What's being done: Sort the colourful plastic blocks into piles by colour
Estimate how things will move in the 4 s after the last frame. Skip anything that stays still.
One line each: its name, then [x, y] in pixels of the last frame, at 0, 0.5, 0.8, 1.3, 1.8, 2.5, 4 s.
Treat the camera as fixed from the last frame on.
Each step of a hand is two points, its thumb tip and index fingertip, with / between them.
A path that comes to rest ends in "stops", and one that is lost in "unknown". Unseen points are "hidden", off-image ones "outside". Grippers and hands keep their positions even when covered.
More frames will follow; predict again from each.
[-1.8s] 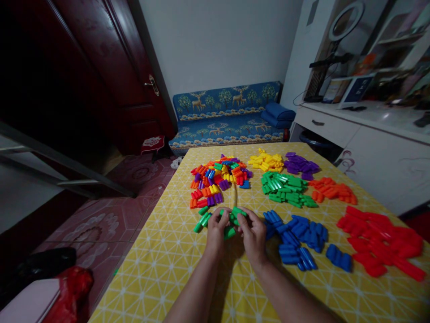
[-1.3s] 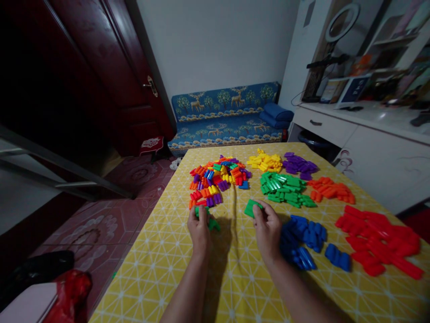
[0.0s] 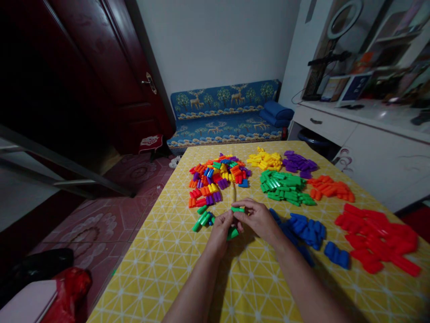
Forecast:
green plastic block: [238, 210] [259, 192] stops
green plastic block: [233, 233] [225, 220] [225, 218] [246, 206] [245, 208] [231, 217] [248, 211]
green plastic block: [202, 221] [202, 221] [202, 221] [202, 221] [211, 218] [210, 218] [208, 202]
left hand: [235, 209]/[242, 223] [217, 202]/[230, 206] [211, 201]/[228, 199] [240, 216]/[239, 206] [218, 218]/[210, 205] [207, 203]/[207, 201] [213, 202]/[210, 196]
right hand: [235, 211]/[233, 205] [266, 193]/[269, 185] [232, 220]/[227, 208] [244, 204]/[242, 200] [243, 206]/[242, 202] [227, 218]/[226, 213] [245, 205]/[245, 202]

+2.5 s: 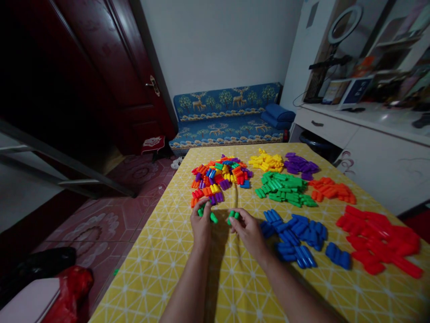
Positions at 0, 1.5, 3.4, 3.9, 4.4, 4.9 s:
green plastic block: [233, 217] [250, 211] hidden hidden hidden hidden
green plastic block: [213, 217] [211, 201] [245, 207] hidden hidden hidden
green plastic block: [201, 212] [205, 211] hidden [223, 215] [228, 211] [233, 213]
left hand: [210, 203]/[209, 201] [215, 202]/[213, 196] [230, 207]/[233, 223] [222, 214]/[223, 197] [229, 211]/[226, 203] [232, 209]/[229, 205]
right hand: [229, 218]/[228, 213] [247, 205]/[247, 202] [245, 206]/[242, 202] [269, 193]/[276, 184] [235, 220]/[234, 220] [240, 210]/[238, 210]

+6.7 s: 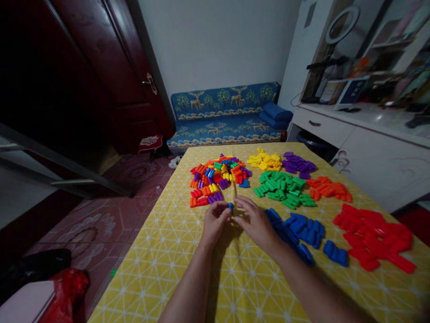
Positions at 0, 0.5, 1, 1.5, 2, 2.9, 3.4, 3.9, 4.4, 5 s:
blue plastic block: [231, 206] [274, 208] [286, 210] stops
purple plastic block: [218, 196] [218, 196] [219, 195] [225, 203] [233, 213] [273, 190] hidden hidden hidden hidden
purple plastic block: [212, 199] [212, 199] hidden hidden hidden [225, 215] [218, 207] [224, 211] hidden hidden
left hand: [232, 208]/[228, 206] [225, 207]/[226, 208] [222, 212]/[223, 199] [225, 206]/[230, 198] [229, 204]/[229, 202] [228, 201]/[229, 202] [206, 192]/[218, 192] [203, 194]/[224, 189] [216, 196]/[230, 192] [226, 201]/[225, 200]
right hand: [242, 213]/[234, 198] [275, 212]/[263, 203] [239, 228]/[226, 219] [236, 225]/[228, 215] [236, 220]/[236, 204] [268, 192]/[271, 184] [288, 166]/[295, 162] [222, 215]/[214, 208] [294, 160]/[291, 163] [235, 203]/[231, 203]

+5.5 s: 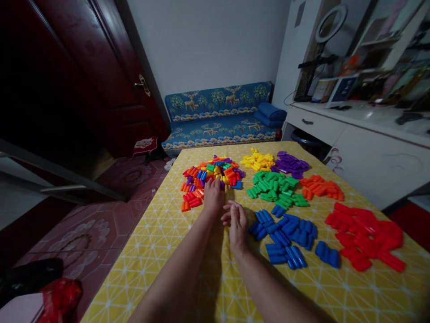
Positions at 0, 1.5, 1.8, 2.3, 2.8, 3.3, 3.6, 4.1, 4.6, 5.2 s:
red plastic block: [195, 202] [204, 208] [204, 205] [215, 208] [223, 212] [284, 214] [318, 214] [320, 218] stops
red plastic block: [189, 196] hidden hidden [208, 217] [209, 217] [203, 212] [205, 212] [210, 215] [263, 200] hidden
orange plastic block: [185, 205] hidden hidden hidden hidden hidden hidden hidden [211, 218] [208, 217]
left hand: [220, 190]/[221, 177] [203, 203]/[205, 200] [209, 208]/[207, 197] [213, 201]/[217, 210] [212, 200]/[214, 209] [197, 194]/[206, 200] [202, 196]/[208, 201] [213, 202]/[212, 202] [214, 202]/[217, 201] [213, 200]/[215, 200]

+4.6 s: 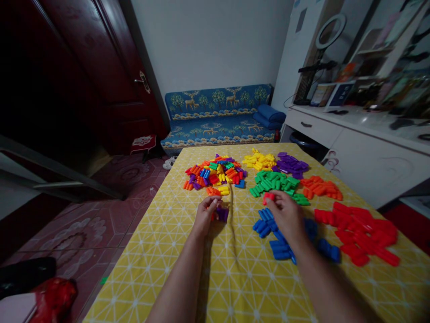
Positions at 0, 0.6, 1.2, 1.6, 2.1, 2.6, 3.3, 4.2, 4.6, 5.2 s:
purple plastic block: [222, 214] [222, 214] [222, 214] [222, 214] [222, 214] [222, 214] [222, 214] [269, 176] [286, 162] hidden
orange plastic block: [215, 215] [212, 215] [208, 213] [207, 212] [205, 211] [215, 211] [308, 191] hidden hidden hidden
blue plastic block: [329, 250] hidden hidden [326, 249] [305, 233] [310, 236] stops
left hand: [219, 199]/[221, 199] [218, 197]/[220, 198] [211, 195]/[215, 196] [210, 194]/[213, 195] [203, 193]/[211, 193] [194, 193]/[215, 188] [222, 204]/[224, 203] [208, 201]/[212, 197] [208, 201]/[213, 197] [210, 200]/[211, 194]
right hand: [268, 199]/[269, 195] [291, 208]/[287, 207] [293, 209]/[287, 211] [320, 208]/[313, 209] [307, 210]/[296, 209] [215, 222]/[209, 203] [325, 172]/[320, 175] [220, 225]/[212, 221] [289, 154]/[288, 156] [232, 199]/[233, 197]

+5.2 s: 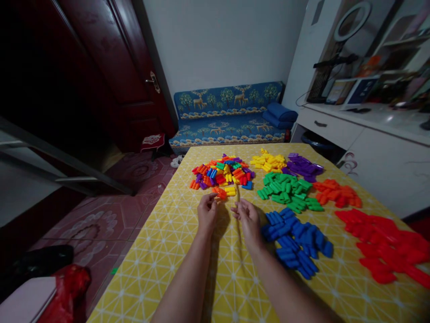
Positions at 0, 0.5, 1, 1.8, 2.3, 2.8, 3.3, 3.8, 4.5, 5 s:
orange plastic block: [222, 194] [222, 192] [229, 207] [232, 210] [286, 184] hidden hidden hidden hidden hidden
orange plastic block: [216, 190] [220, 199] [224, 208] [217, 203] [218, 201] [225, 201] [241, 209] hidden hidden hidden
left hand: [216, 200]/[218, 194] [223, 195]/[224, 186] [227, 211]/[229, 200] [224, 205]/[223, 199] [224, 201]/[221, 198] [228, 203]/[227, 198] [239, 209]/[238, 203] [237, 210]/[238, 205] [212, 200]/[209, 191] [167, 195]/[161, 198]
right hand: [239, 201]/[240, 199] [239, 203]/[240, 199] [236, 206]/[238, 198] [230, 210]/[230, 206] [287, 184]/[287, 183] unknown

